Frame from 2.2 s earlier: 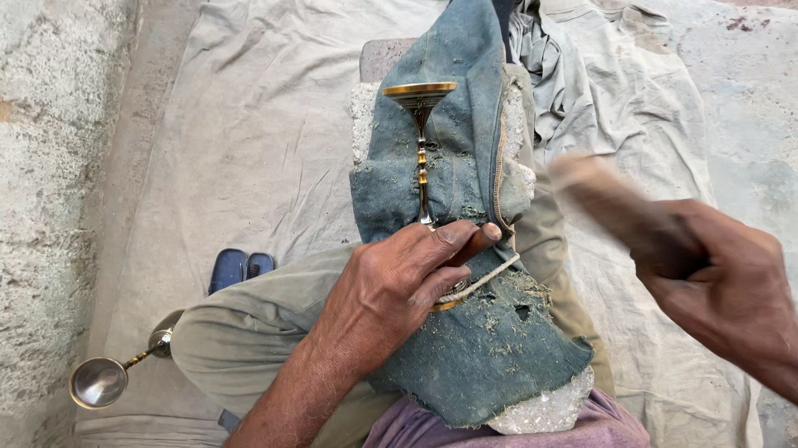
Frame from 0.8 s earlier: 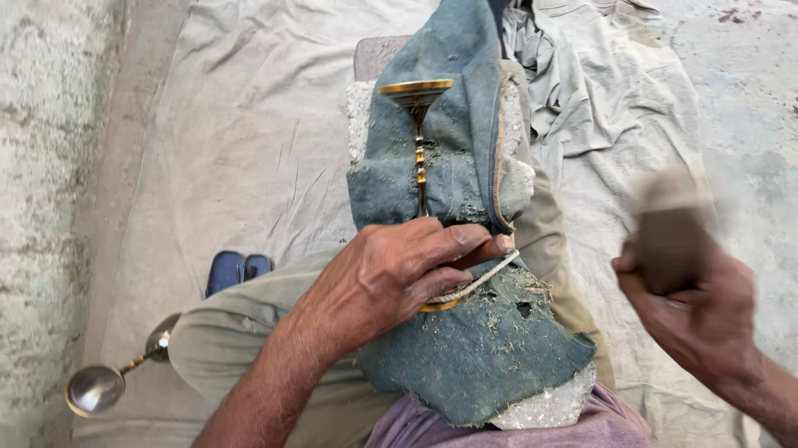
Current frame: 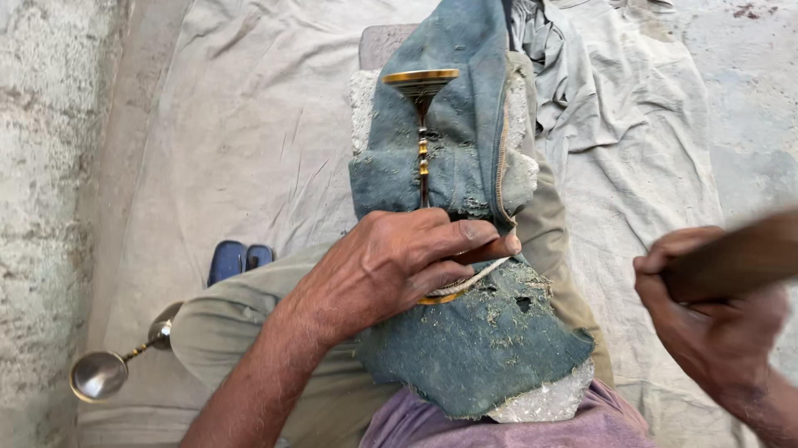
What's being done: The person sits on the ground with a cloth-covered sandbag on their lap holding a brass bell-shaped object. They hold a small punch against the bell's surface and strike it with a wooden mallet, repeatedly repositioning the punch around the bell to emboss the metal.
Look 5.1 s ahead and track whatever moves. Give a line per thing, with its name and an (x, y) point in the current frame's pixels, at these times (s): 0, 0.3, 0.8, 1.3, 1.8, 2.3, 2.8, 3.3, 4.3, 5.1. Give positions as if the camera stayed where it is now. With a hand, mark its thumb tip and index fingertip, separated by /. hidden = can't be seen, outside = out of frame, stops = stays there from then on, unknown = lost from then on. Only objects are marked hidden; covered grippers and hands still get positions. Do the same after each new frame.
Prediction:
dark wooden mallet stick: (736, 259) (601, 254) (674, 255) (722, 298) (625, 284) (536, 307) (532, 307) (526, 312) (543, 155) (527, 138)
small metal punch: (491, 250) (488, 253) (492, 254) (495, 253) (428, 273) (437, 289) (431, 287) (440, 294) (395, 238) (389, 225)
left hand: (468, 277)/(489, 230) (465, 280)/(490, 231) (467, 280)/(495, 235) (469, 278)/(501, 235) (444, 289)/(419, 241) (444, 294)/(430, 268) (433, 291)/(425, 266) (443, 298)/(427, 270) (421, 250)/(383, 212) (419, 244)/(376, 203)
right hand: (626, 265)/(649, 255) (630, 275)/(637, 252) (631, 274)/(638, 258) (636, 266)/(663, 251) (554, 375)/(569, 302) (468, 386)/(496, 326) (472, 376)/(494, 322) (478, 360)/(493, 321) (625, 169)/(594, 117) (619, 146)/(569, 109)

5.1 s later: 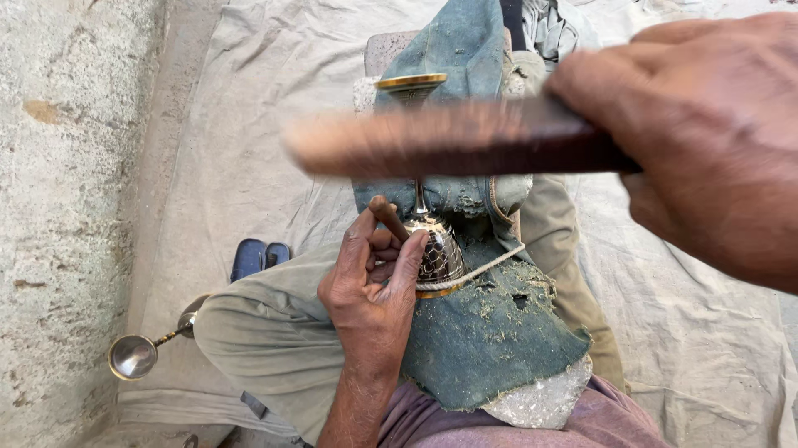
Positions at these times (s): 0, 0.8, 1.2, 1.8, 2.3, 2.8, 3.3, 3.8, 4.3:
dark wooden mallet stick: (524, 137) (538, 30) (495, 34) (446, 112) (411, 52) (499, 137) (502, 155) (473, 131) (566, 121)
small metal punch: (393, 223) (383, 218) (380, 220) (379, 220) (377, 223) (377, 221) (380, 225) (379, 224) (383, 245)
left hand: (422, 241)/(380, 202) (411, 235)/(370, 199) (410, 233)/(368, 202) (409, 234)/(366, 200) (408, 234)/(367, 205) (409, 233)/(366, 203) (409, 234)/(367, 205) (408, 234)/(373, 210) (415, 248)/(381, 228)
right hand: (616, 142)/(564, 107) (549, 108)/(533, 36) (543, 114)/(515, 54) (559, 137)/(520, 84) (551, 130)/(523, 69) (552, 128)/(538, 94) (564, 141)/(566, 113) (591, 138)/(585, 117) (571, 237)/(578, 147)

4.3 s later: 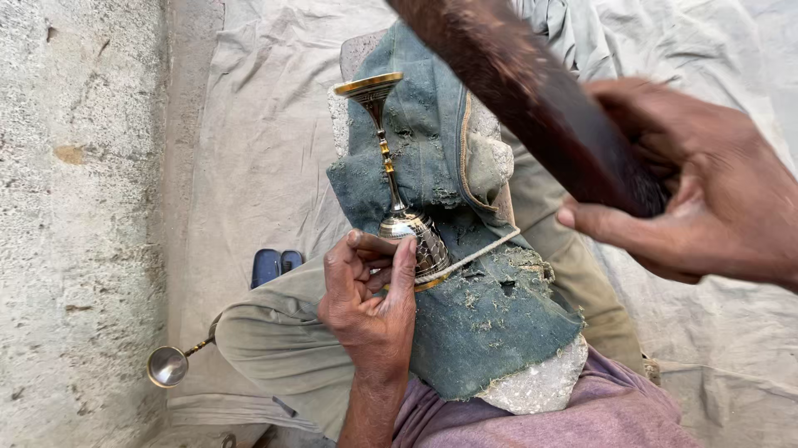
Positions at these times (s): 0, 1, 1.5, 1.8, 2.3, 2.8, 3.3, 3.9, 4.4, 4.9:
dark wooden mallet stick: (536, 100) (472, 176) (496, 185) (480, 168) (468, 144) (494, 152) (534, 175) (556, 117) (576, 171) (659, 164)
small metal punch: (377, 244) (370, 237) (377, 240) (378, 233) (386, 233) (391, 227) (396, 228) (403, 221) (409, 220) (433, 207)
left hand: (408, 244)/(373, 228) (398, 241)/(360, 216) (401, 243)/(364, 213) (406, 243)/(373, 214) (410, 244)/(375, 206) (412, 245)/(385, 219) (416, 243)/(387, 200) (420, 244)/(392, 197) (423, 240)/(402, 192) (441, 238)/(432, 179)
right hand: (555, 217)/(554, 124) (583, 176)/(541, 139) (591, 181)/(584, 168) (580, 171)/(531, 132) (574, 175)/(539, 122) (594, 189)/(567, 131) (624, 197)/(594, 157) (635, 186)/(625, 148) (648, 204)/(631, 161) (607, 246)/(633, 191)

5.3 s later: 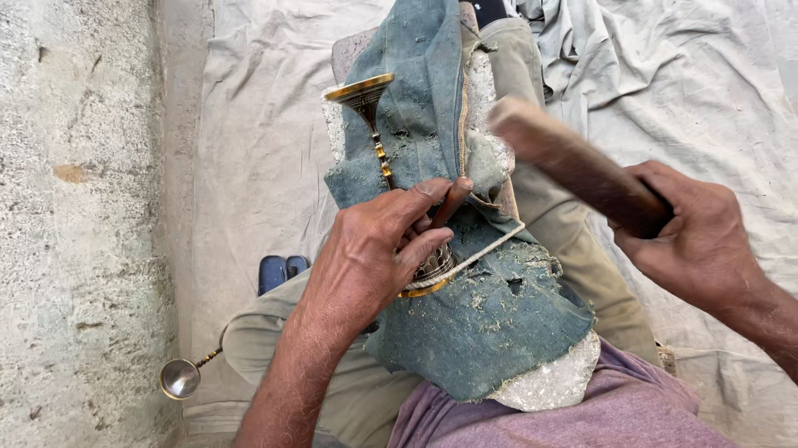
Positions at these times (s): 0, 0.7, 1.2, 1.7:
dark wooden mallet stick: (586, 172) (615, 138) (657, 79) (548, 159)
left hand: (450, 241)/(447, 180) (451, 238)/(446, 176) (450, 232)/(440, 173) (446, 231)/(431, 175)
right hand: (624, 229)/(621, 195) (633, 210)/(629, 183) (628, 178)/(637, 143) (613, 182)/(604, 159)

